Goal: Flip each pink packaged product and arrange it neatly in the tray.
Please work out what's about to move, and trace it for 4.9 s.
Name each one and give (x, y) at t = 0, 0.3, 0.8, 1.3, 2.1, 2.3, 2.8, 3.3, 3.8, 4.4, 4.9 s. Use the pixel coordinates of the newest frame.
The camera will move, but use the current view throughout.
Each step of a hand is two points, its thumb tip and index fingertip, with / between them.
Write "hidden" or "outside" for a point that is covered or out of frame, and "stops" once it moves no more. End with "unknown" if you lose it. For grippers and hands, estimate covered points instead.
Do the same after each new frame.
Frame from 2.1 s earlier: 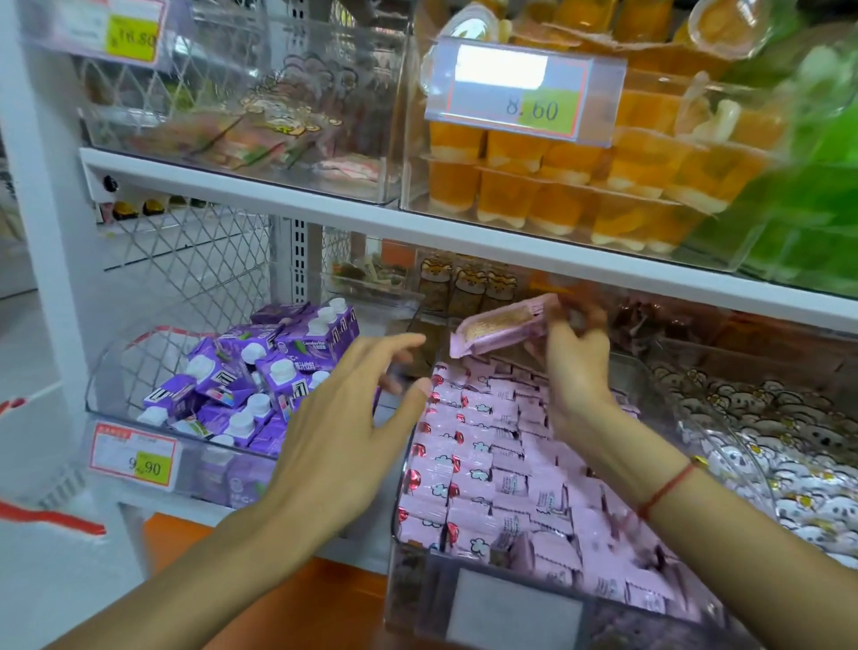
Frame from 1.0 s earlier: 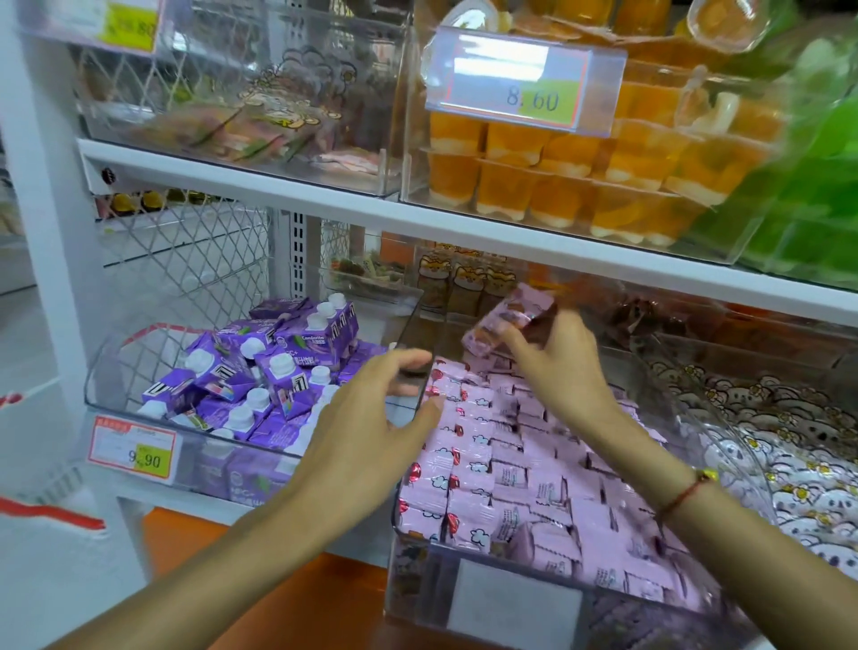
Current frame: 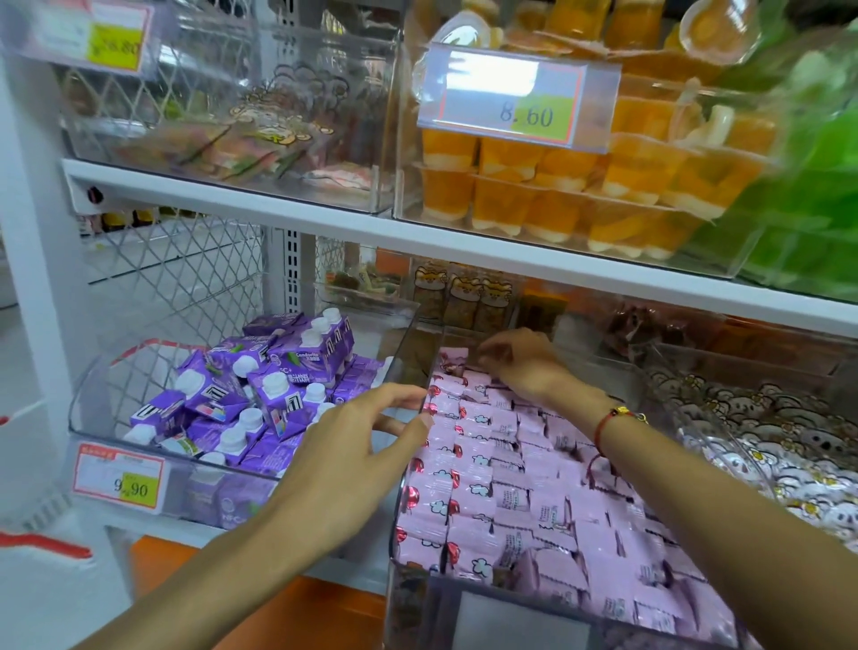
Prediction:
pink snack packet: hidden hidden (509, 340) (499, 405) (534, 365) (542, 359) (472, 320) (491, 332) (481, 351) (478, 365) hidden
left hand: (428, 418)/(437, 397) (428, 418)/(437, 398) (429, 418)/(435, 395) (477, 421)/(459, 357) (482, 322)/(492, 328) (485, 335)/(490, 322) (479, 287)/(479, 279) (498, 313)/(488, 306) (495, 346)/(496, 329) (472, 349)/(490, 359) (434, 380)/(439, 343)
right hand: (481, 352)/(471, 349) (471, 364)/(468, 365) (543, 303)/(538, 305) (539, 376)/(518, 376) (517, 373)/(510, 366) (523, 366)/(523, 354) (492, 365)/(481, 341) (508, 382)/(486, 378) (512, 381)/(490, 377) (525, 389)/(491, 375) (469, 363)/(471, 346)

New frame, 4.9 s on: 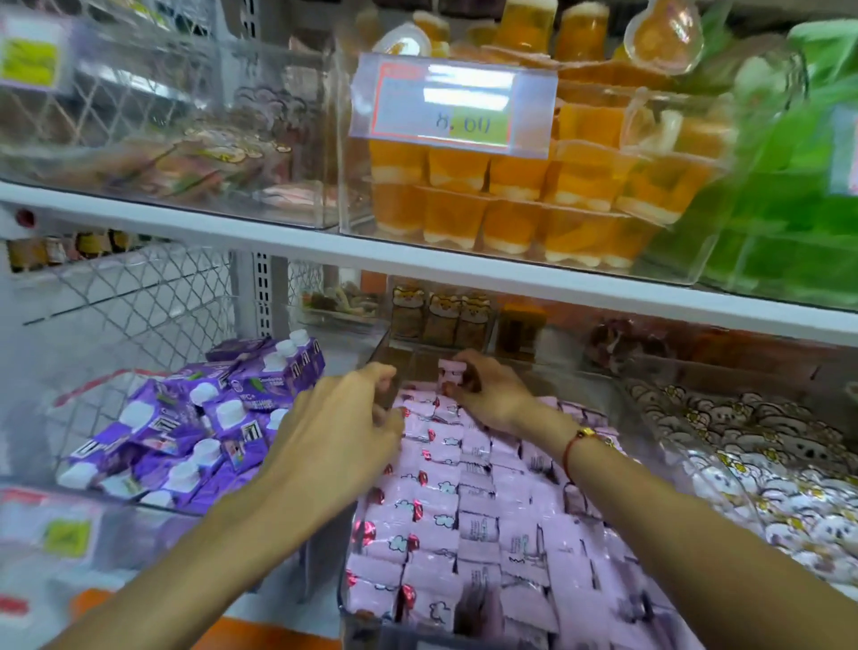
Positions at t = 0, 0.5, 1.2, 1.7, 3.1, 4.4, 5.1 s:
pink snack packet: (452, 375) (450, 378) (441, 371) (435, 367) hidden (461, 400) (457, 351)
left hand: (397, 403)/(403, 363) (388, 411)/(399, 401) (400, 410)/(407, 387) (398, 410)/(404, 394) (392, 401)/(408, 381) (450, 368)/(461, 394) (449, 359)/(436, 319)
right hand: (441, 382)/(443, 364) (444, 364)/(457, 394) (402, 379)/(422, 392) (419, 362)/(421, 362) (469, 393)/(466, 389) (482, 411)/(484, 330) (494, 481)/(492, 429)

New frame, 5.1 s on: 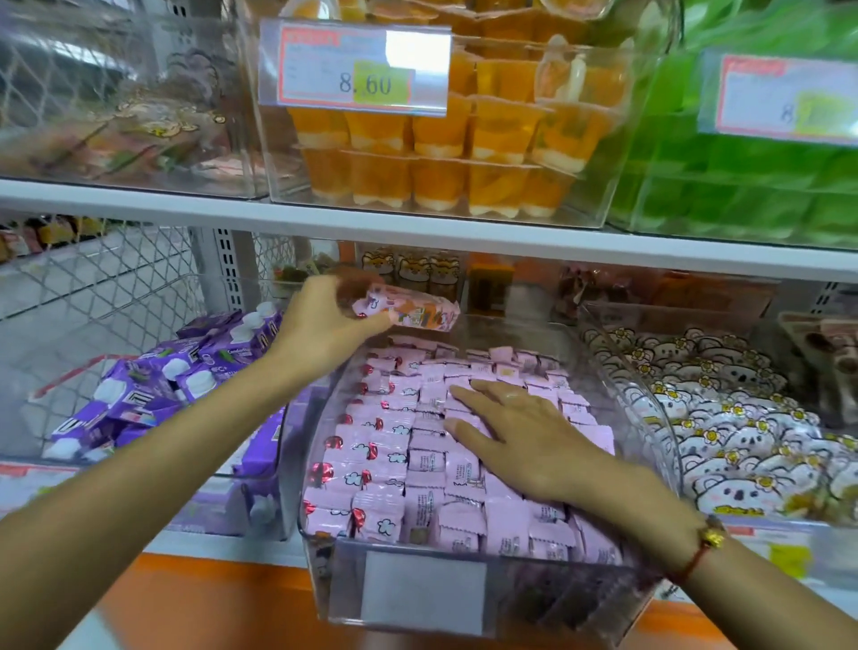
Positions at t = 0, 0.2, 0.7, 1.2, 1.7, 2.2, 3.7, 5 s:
pink snack packet: (408, 308) (420, 323) (398, 324) (419, 328) (439, 338) (430, 342) hidden hidden
pink snack packet: hidden hidden hidden hidden hidden hidden (465, 304) (524, 319)
left hand: (399, 315)/(387, 280) (417, 328)/(409, 295) (390, 333)/(382, 301) (405, 328)/(422, 301) (432, 323)/(449, 316) (412, 330)/(437, 326) (474, 327)/(454, 294) (449, 314)/(456, 296)
right hand: (445, 422)/(448, 377) (448, 419)/(446, 379) (453, 354)/(430, 330) (459, 358)/(443, 350) (461, 360)/(444, 350) (467, 338)/(459, 340) (475, 285)/(483, 290) (519, 343)/(522, 328)

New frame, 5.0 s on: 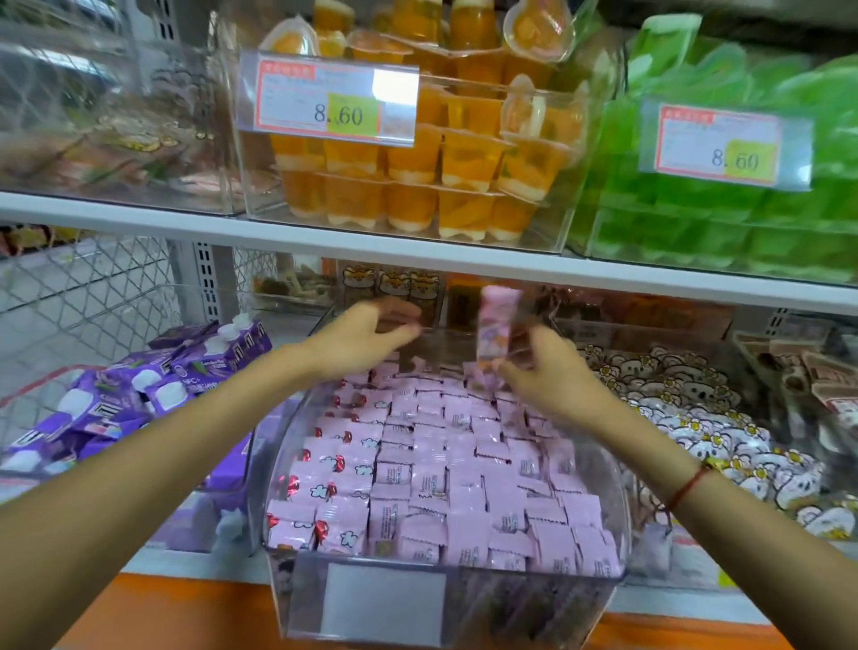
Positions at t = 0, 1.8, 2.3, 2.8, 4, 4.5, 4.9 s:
pink snack packet: (495, 335) (427, 368) hidden hidden hidden hidden hidden
pink snack packet: hidden (474, 369) (474, 369) (474, 369) (458, 359) (461, 353) (449, 341)
left hand: (422, 329)/(430, 312) (423, 367)/(434, 363) (450, 363)/(448, 365) (457, 351)/(446, 360) (431, 361)/(436, 353) (435, 364)/(451, 343) (450, 325)/(447, 313)
right hand: (489, 358)/(493, 343) (439, 448)/(432, 409) (456, 434)/(439, 417) (457, 434)/(440, 415) (460, 345)/(464, 346) (467, 334)/(471, 335) (488, 374)/(466, 366)

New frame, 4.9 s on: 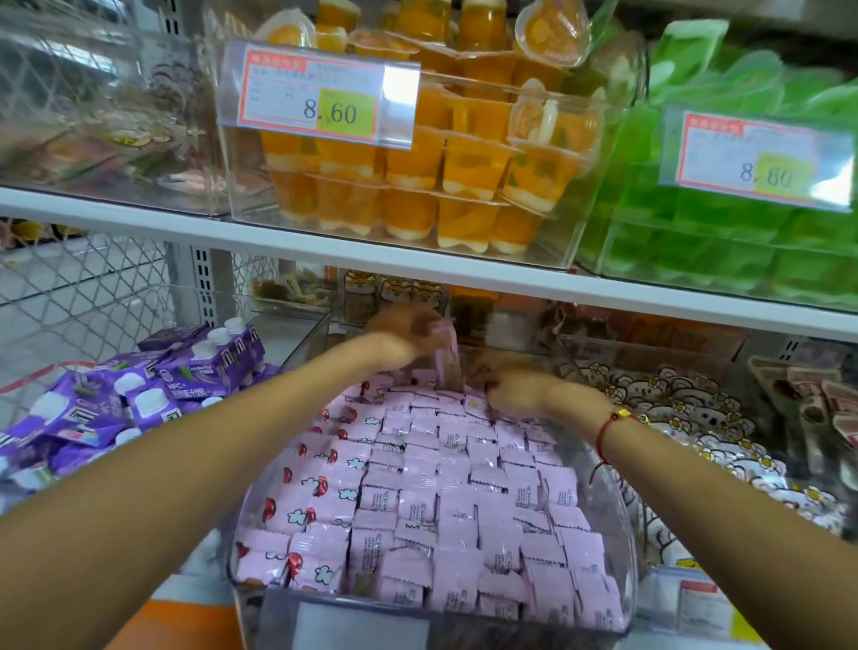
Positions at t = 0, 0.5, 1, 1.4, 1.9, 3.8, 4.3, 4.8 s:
pink snack packet: (448, 355) (449, 333) (455, 344) (501, 333) (465, 364) hidden hidden hidden
pink snack packet: hidden hidden hidden hidden hidden (499, 352) (480, 367) (467, 380)
left hand: (449, 338)/(447, 325) (423, 306)/(426, 325) (430, 319)/(424, 352) (466, 334)/(461, 359) (417, 379)/(438, 382) (427, 367)/(456, 358) (459, 373)/(480, 345) (470, 358)/(464, 373)
right hand: (487, 392)/(464, 382) (455, 341)/(469, 317) (485, 335)/(477, 338) (502, 330)/(501, 334) (464, 369)/(470, 342) (521, 329)/(521, 326) (524, 349)/(512, 352) (477, 381)/(472, 322)

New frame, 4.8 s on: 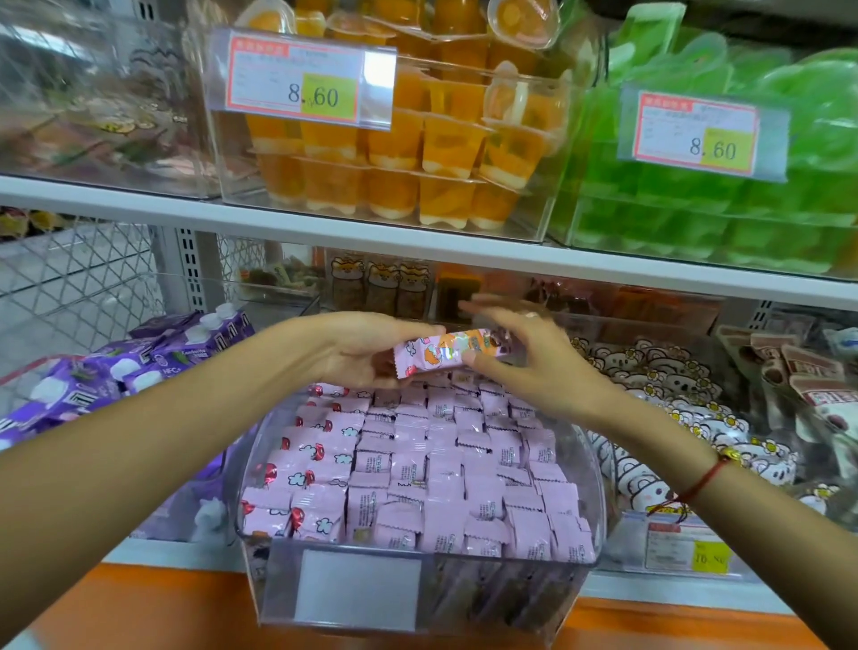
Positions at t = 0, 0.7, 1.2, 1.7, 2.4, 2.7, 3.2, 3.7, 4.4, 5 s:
pink snack packet: (452, 351) (495, 316) (464, 353) (470, 349) (470, 349) (470, 349) (471, 346) (467, 352) hidden hidden
pink snack packet: hidden hidden hidden hidden hidden hidden hidden (496, 356) (514, 316) (473, 349)
left hand: (454, 331)/(449, 347) (417, 362)/(450, 343) (423, 360)/(451, 349) (443, 379)/(461, 344) (290, 426)/(275, 465) (326, 402)/(303, 368) (476, 355)/(482, 326) (469, 354)/(474, 337) (460, 336)/(465, 304) (457, 321)/(461, 350)
right hand: (461, 351)/(455, 297) (488, 317)/(500, 307) (465, 346)/(457, 331) (535, 400)/(545, 368) (597, 464)/(568, 405) (571, 448)/(577, 421) (494, 360)/(491, 346) (495, 350)/(497, 339) (538, 284)/(541, 290) (491, 348)/(505, 303)

